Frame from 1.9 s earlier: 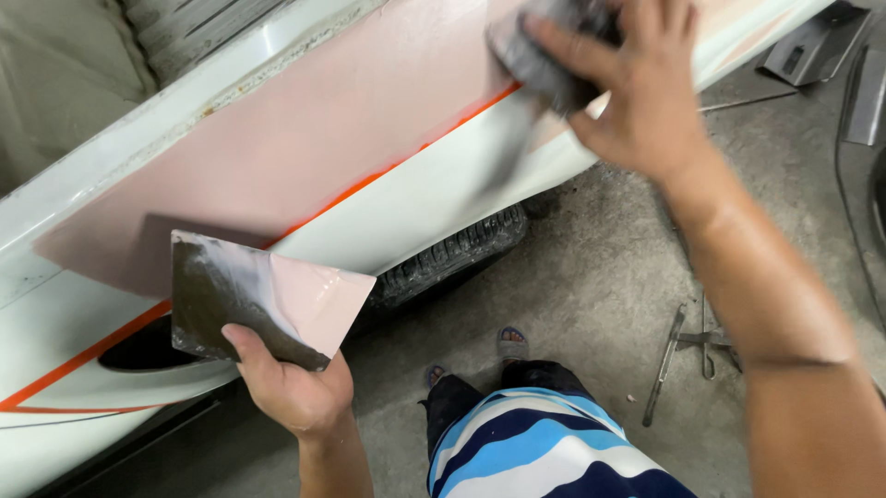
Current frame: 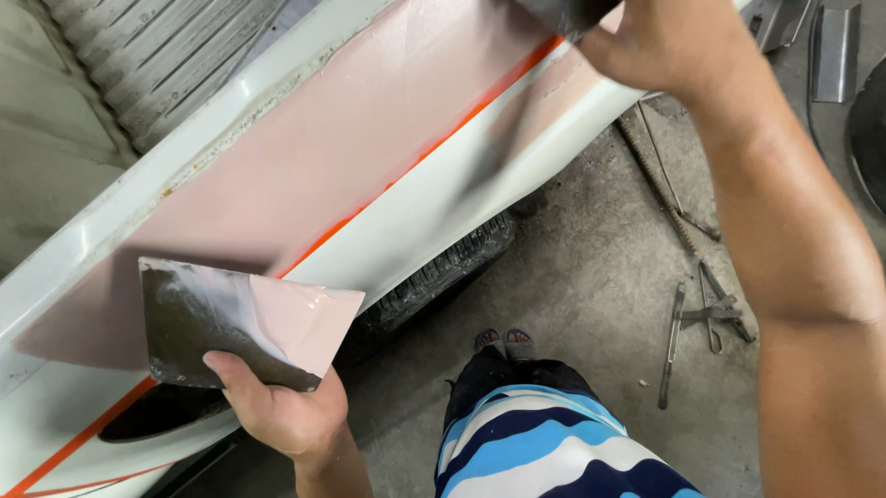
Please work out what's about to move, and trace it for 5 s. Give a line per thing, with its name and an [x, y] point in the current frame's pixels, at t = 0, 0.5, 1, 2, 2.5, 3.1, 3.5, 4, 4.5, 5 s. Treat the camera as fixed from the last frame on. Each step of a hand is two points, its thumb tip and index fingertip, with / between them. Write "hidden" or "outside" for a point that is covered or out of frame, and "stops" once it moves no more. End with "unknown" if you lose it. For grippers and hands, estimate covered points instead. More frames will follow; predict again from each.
large metal plate with pink filler: [242, 324] [259, 300] [250, 299] [329, 270] [368, 265] [369, 264] [390, 230] [407, 171] [368, 214] [374, 218]
small metal putty spreader: [570, 8] [559, 93] [548, 12] outside [582, 70] [580, 15] [583, 79] [605, 136] outside [593, 50]
left hand: [208, 362]/[216, 294] [229, 334]/[221, 264] [216, 334]/[214, 265] [309, 306]/[299, 251] [351, 300]/[343, 249] [351, 302]/[340, 248] [381, 267]/[365, 224] [395, 214]/[377, 176] [365, 250]/[321, 205] [371, 252]/[328, 208]
right hand: [585, 44]/[576, 6] [563, 150]/[520, 101] [552, 81]/[533, 13] [622, 18]/outside [574, 129]/[546, 89] [576, 87]/[546, 21] [600, 145]/[551, 98] [646, 195]/[571, 157] outside [586, 116]/[555, 69]

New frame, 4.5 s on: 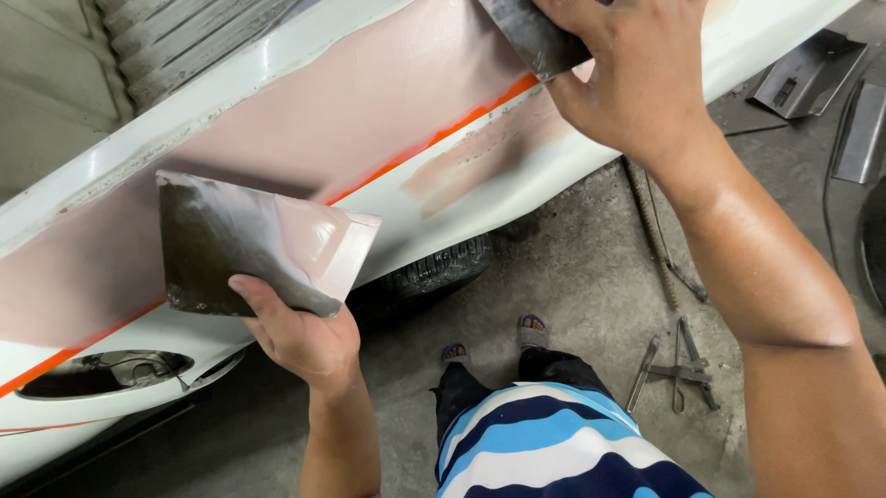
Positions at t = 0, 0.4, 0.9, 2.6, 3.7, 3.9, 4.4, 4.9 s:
large metal plate with pink filler: [257, 248] [264, 251] [267, 260] [260, 226] [275, 227] [275, 226] [282, 225] [283, 217]
small metal putty spreader: [543, 25] [521, 119] hidden hidden [579, 14] [559, 72] [611, 64] [621, 1]
left hand: [234, 285]/[218, 231] [241, 288]/[225, 233] [244, 293]/[233, 242] [244, 263]/[223, 208] [259, 261]/[235, 211] [259, 260]/[239, 210] [266, 258]/[245, 204] [269, 247]/[251, 193]
right hand: [562, 73]/[537, 8] [514, 178]/[478, 133] unknown

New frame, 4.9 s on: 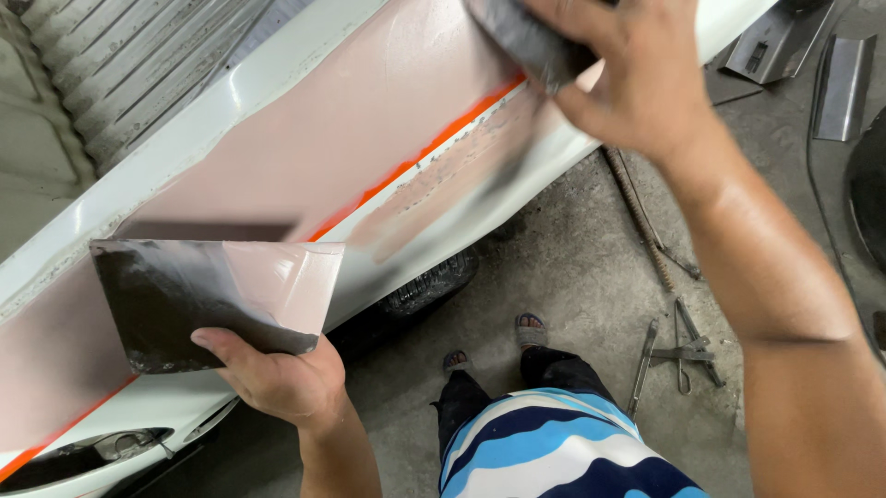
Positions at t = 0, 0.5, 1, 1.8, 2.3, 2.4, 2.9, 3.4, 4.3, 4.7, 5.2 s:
large metal plate with pink filler: [217, 302] [236, 295] [233, 295] [339, 214] [198, 253] [206, 256] [229, 256] [229, 259] [231, 250] [340, 177] [287, 213]
small metal putty spreader: [537, 33] [552, 100] [536, 20] [504, 207] [540, 23] [534, 10] [518, 105] [578, 17] [517, 126] [542, 168] [634, 7]
left hand: [198, 342]/[183, 279] [217, 331]/[200, 276] [211, 333]/[196, 273] [341, 257]/[350, 223] [185, 307]/[169, 236] [190, 306]/[173, 237] [217, 297]/[197, 235] [215, 302]/[194, 244] [220, 295]/[204, 233] [354, 225]/[333, 189] [294, 260]/[268, 208]
right hand: [558, 102]/[534, 27] [533, 158]/[511, 107] [540, 76]/outside [543, 270]/[476, 220] [554, 81]/[524, 10] [550, 58]/outside [491, 166]/[472, 117] [575, 63]/[565, 7] [516, 195]/[472, 144] [576, 237]/[503, 173] [624, 84]/[584, 27]

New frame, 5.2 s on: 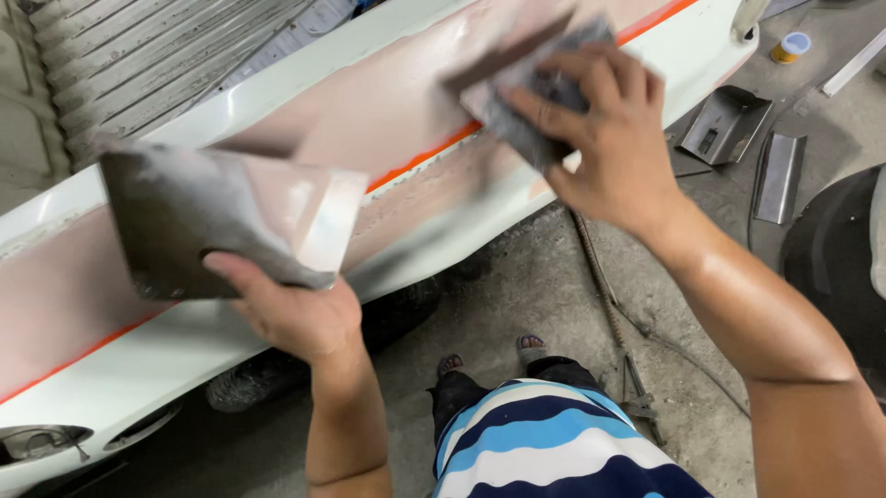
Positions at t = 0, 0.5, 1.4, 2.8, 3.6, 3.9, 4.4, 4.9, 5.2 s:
large metal plate with pink filler: [230, 224] [225, 274] [222, 281] [229, 234] [235, 241] [230, 247] [213, 265] [216, 265] [225, 258]
small metal putty spreader: [543, 94] [511, 68] [524, 50] [500, 59] [498, 153] [500, 65] [472, 130] [531, 91] [565, 38]
left hand: [226, 266]/[215, 218] [216, 310]/[189, 261] [212, 315]/[185, 270] [214, 275]/[200, 220] [223, 278]/[206, 227] [218, 287]/[202, 234] [199, 301]/[179, 250] [206, 303]/[190, 248] [212, 295]/[203, 240]
right hand: [538, 153]/[501, 104] [521, 124]/[491, 62] [523, 96]/[514, 26] [517, 107]/[489, 43] [505, 213]/[460, 162] [512, 115]/[491, 52] [466, 188]/[432, 130] [532, 148]/[501, 91] [568, 71]/[560, 29]

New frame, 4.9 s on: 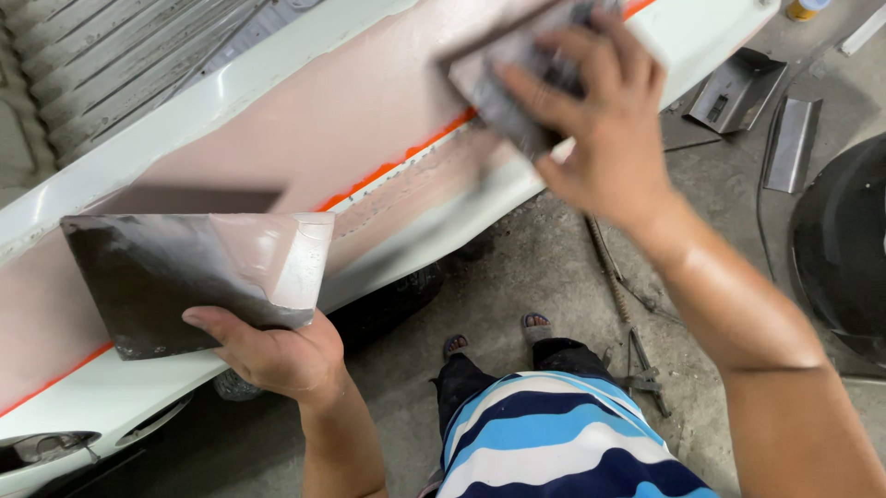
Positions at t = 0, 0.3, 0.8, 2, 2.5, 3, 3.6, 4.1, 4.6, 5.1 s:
large metal plate with pink filler: [202, 279] [211, 271] [265, 223] [266, 229] [271, 232] [259, 238] [263, 239] [251, 250] [260, 247] [248, 251]
small metal putty spreader: [533, 76] [570, 12] [549, 95] outside [565, 102] outside [533, 117] [522, 18] [533, 115] outside
left hand: [192, 323]/[174, 260] [198, 315]/[187, 252] [264, 264]/[246, 220] [251, 271]/[229, 208] [256, 271]/[234, 209] [245, 279]/[223, 219] [252, 278]/[226, 217] [240, 286]/[217, 226] [249, 283]/[228, 222] [238, 285]/[216, 228]
right hand: [535, 138]/[500, 77] [574, 51]/[565, 2] [536, 159]/[509, 113] [598, 43]/outside [553, 154]/[523, 106] [572, 50]/outside [531, 179]/[494, 120] [546, 78]/outside [536, 183]/[494, 128] [610, 26]/outside

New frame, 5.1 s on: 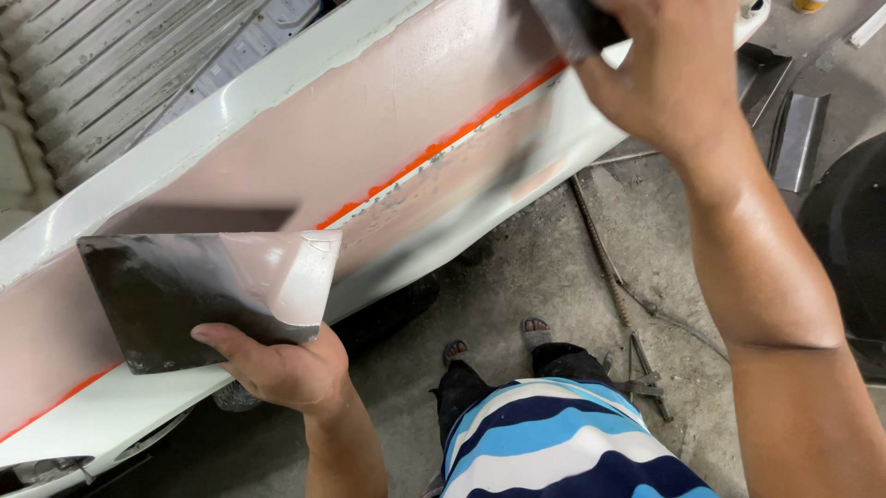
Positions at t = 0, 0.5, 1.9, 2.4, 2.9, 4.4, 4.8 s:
large metal plate with pink filler: [210, 296] [232, 281] [247, 278] [257, 271] [410, 173] [237, 222] [236, 213]
small metal putty spreader: [579, 22] [571, 84] hidden [526, 131] [565, 181] [630, 17] [610, 18]
left hand: [197, 334]/[181, 272] [219, 320]/[205, 253] [237, 311]/[210, 253] [251, 309]/[221, 255] [412, 223]/[413, 186] [228, 260]/[196, 210] [229, 248]/[206, 198]
right hand: [572, 61]/[564, 11] [588, 156]/[537, 97] unknown

